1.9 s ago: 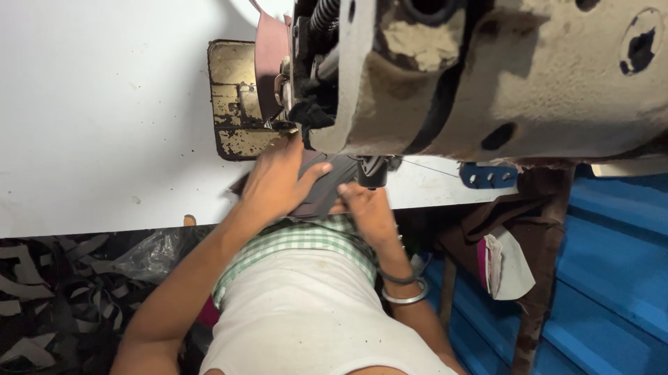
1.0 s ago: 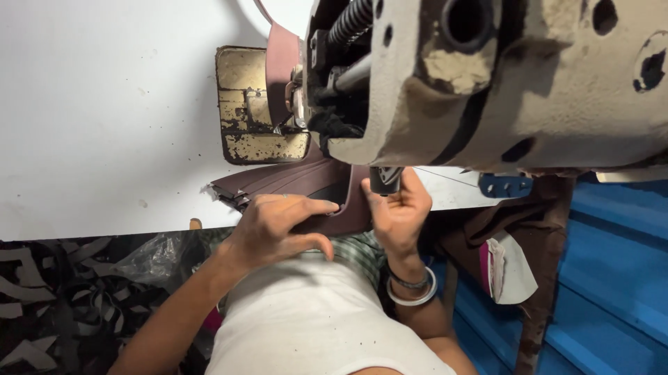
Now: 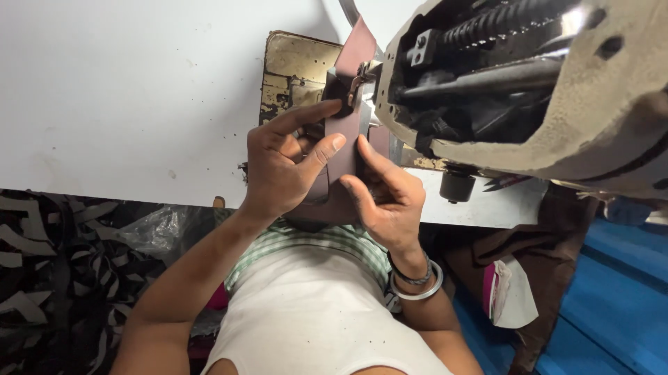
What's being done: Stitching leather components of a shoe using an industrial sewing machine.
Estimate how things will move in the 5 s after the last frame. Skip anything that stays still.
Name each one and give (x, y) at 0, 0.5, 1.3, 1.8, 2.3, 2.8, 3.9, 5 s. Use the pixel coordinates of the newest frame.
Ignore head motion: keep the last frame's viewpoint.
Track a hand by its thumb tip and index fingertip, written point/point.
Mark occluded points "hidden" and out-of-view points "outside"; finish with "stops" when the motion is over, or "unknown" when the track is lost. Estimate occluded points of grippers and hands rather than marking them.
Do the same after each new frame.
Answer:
maroon leather shoe piece: (339, 187) (338, 174) (354, 154) stops
left hand: (338, 138)/(335, 105) (341, 146)/(341, 132) (351, 152)/(350, 140) (351, 156)/(352, 144) stops
right hand: (344, 181)/(362, 142) (346, 198)/(354, 175) (368, 181)/(369, 162) (367, 185)/(369, 164) stops

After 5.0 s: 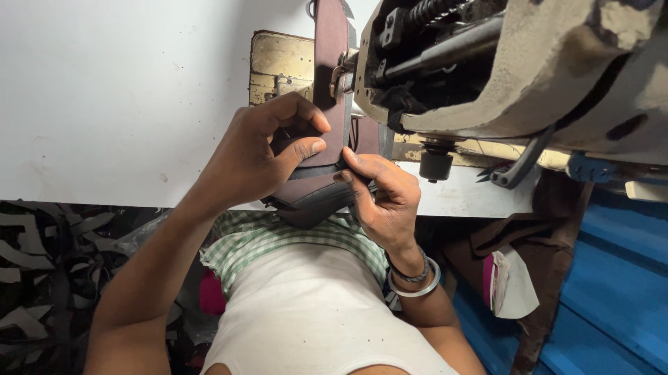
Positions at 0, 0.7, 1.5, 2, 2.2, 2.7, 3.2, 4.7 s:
maroon leather shoe piece: (329, 144) (314, 132) (298, 116) (315, 113) (314, 106) (312, 55) (320, 46) (253, 19)
maroon leather shoe piece: hidden hidden hidden hidden hidden (347, 193) (328, 183) (317, 131)
left hand: (322, 144)/(319, 131) (312, 131)/(310, 120) (318, 99)/(332, 86) (319, 127)/(312, 96) (319, 171)/(289, 110) (311, 154)/(297, 100) (306, 97)/(307, 52) (308, 137)/(311, 113)
right hand: (346, 173)/(344, 153) (342, 172)/(335, 151) (386, 152)/(352, 102) (326, 182)/(335, 159) (341, 186)/(345, 174) (350, 129)/(365, 108) (335, 185)/(355, 146) (335, 160)/(331, 143)

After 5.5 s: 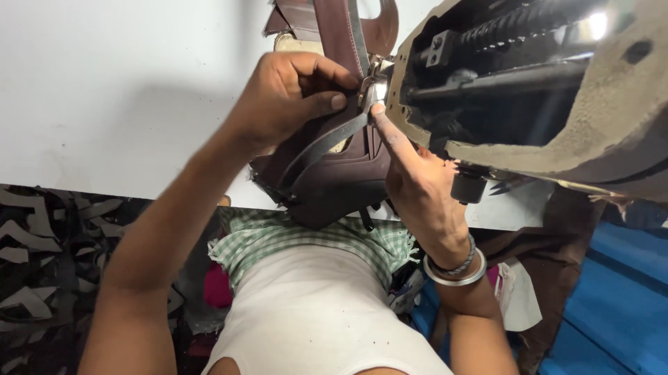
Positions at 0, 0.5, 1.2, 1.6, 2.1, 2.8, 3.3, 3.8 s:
maroon leather shoe piece: (329, 117) (342, 115) (351, 60) (367, 41) (362, 37) (362, 37) hidden hidden
maroon leather shoe piece: hidden hidden (370, 190) (364, 184) (343, 180) (341, 145) (327, 108) (338, 125)
left hand: (346, 106)/(354, 91) (339, 146)/(331, 110) (335, 175)/(324, 126) (339, 130)/(336, 75) (341, 118)/(333, 69) (330, 145)/(329, 141) (341, 95)/(345, 84) (336, 136)/(329, 111)
right hand: (398, 150)/(376, 108) (336, 190)/(349, 168) (393, 131)/(402, 123) (367, 207)/(387, 182) (344, 182)/(364, 150) (355, 172)/(354, 157) (382, 147)/(367, 115) (337, 186)/(353, 155)

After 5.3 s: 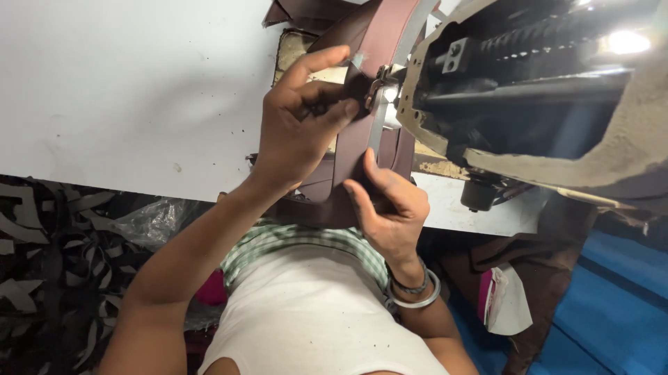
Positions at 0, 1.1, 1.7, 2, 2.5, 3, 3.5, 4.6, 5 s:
maroon leather shoe piece: (348, 172) (344, 100) (360, 101) (369, 60) (376, 37) (373, 30) hidden hidden hidden
maroon leather shoe piece: hidden (398, 161) (398, 161) (398, 161) (381, 189) (344, 176) (350, 152) (352, 120) (360, 89)
left hand: (354, 108)/(345, 57) (360, 93)/(367, 78) (355, 147)/(340, 104) (351, 183)/(339, 127) (349, 130)/(346, 75) (356, 109)/(348, 54) (343, 153)/(339, 149) (350, 123)/(348, 103) (348, 196)/(334, 139)
right hand: (348, 185)/(367, 155) (397, 145)/(385, 113) (354, 190)/(368, 169) (392, 151)/(396, 153) (374, 200)/(400, 172) (341, 189)/(363, 157) (359, 185)/(360, 174) (344, 172)/(367, 138) (382, 164)/(391, 154)

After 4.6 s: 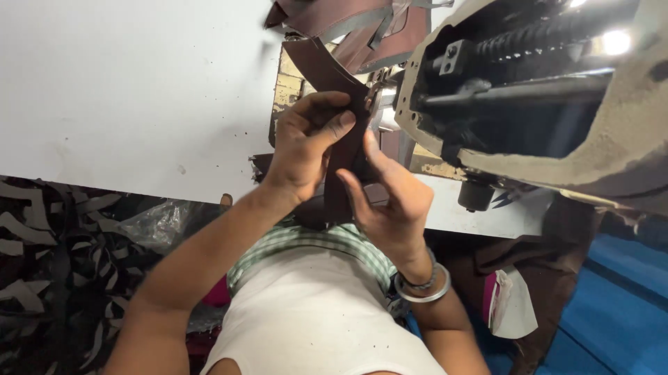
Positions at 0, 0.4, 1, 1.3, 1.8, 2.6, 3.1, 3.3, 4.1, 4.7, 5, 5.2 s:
maroon leather shoe piece: (350, 120) (357, 90) (367, 53) (368, 45) (316, 35) hidden hidden hidden hidden hidden hidden hidden
maroon leather shoe piece: hidden (391, 157) (384, 199) (358, 193) (345, 174) (346, 112) (349, 113) (348, 107) (372, 50) (372, 33) stops
maroon leather shoe piece: hidden hidden hidden hidden hidden (387, 164) (387, 164) (387, 164) (381, 201) (355, 190) (351, 184) (344, 172)
left hand: (349, 124)/(346, 104) (347, 195)/(333, 139) (347, 135)/(343, 82) (345, 112)/(344, 72) (346, 152)/(333, 122) (354, 101)/(364, 87) (347, 119)/(348, 95) (341, 137)/(336, 100) (346, 150)/(342, 98) (346, 148)/(344, 108) (353, 129)/(350, 87) (347, 144)/(345, 121)
right hand: (343, 172)/(365, 137) (381, 164)/(390, 154) (383, 198)/(416, 179) (355, 172)/(377, 138) (347, 194)/(363, 168) (391, 159)/(378, 122) (343, 176)/(369, 137) (336, 191)/(351, 170) (392, 162)/(408, 149) (356, 186)/(375, 154) (352, 181)/(373, 149) (346, 197)/(361, 172)

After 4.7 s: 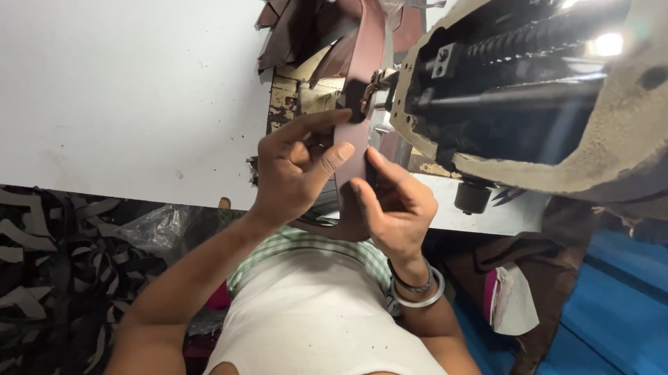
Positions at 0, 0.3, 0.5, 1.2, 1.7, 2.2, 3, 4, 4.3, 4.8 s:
maroon leather shoe piece: (352, 187) (347, 181) (341, 170) (341, 122) (343, 114) (350, 106) (365, 56) stops
maroon leather shoe piece: hidden hidden hidden (331, 165) (331, 165) (331, 165) (365, 182) (366, 190) (352, 183) (345, 179)
left hand: (343, 146)/(340, 106) (349, 127)/(346, 85) (344, 142)/(341, 119) (346, 109)/(345, 96) (352, 117)/(352, 99) (343, 178)/(330, 128) (345, 135)/(341, 86) (359, 201)/(359, 187) (340, 180)/(340, 166) (342, 132)/(341, 106)
right hand: (354, 184)/(372, 151) (349, 179)/(370, 146) (344, 195)/(358, 170) (372, 152)/(365, 132) (386, 153)/(382, 123) (353, 198)/(360, 182) (405, 171)/(412, 162) (365, 213)/(389, 189) (351, 207)/(372, 168) (344, 187)/(365, 150)

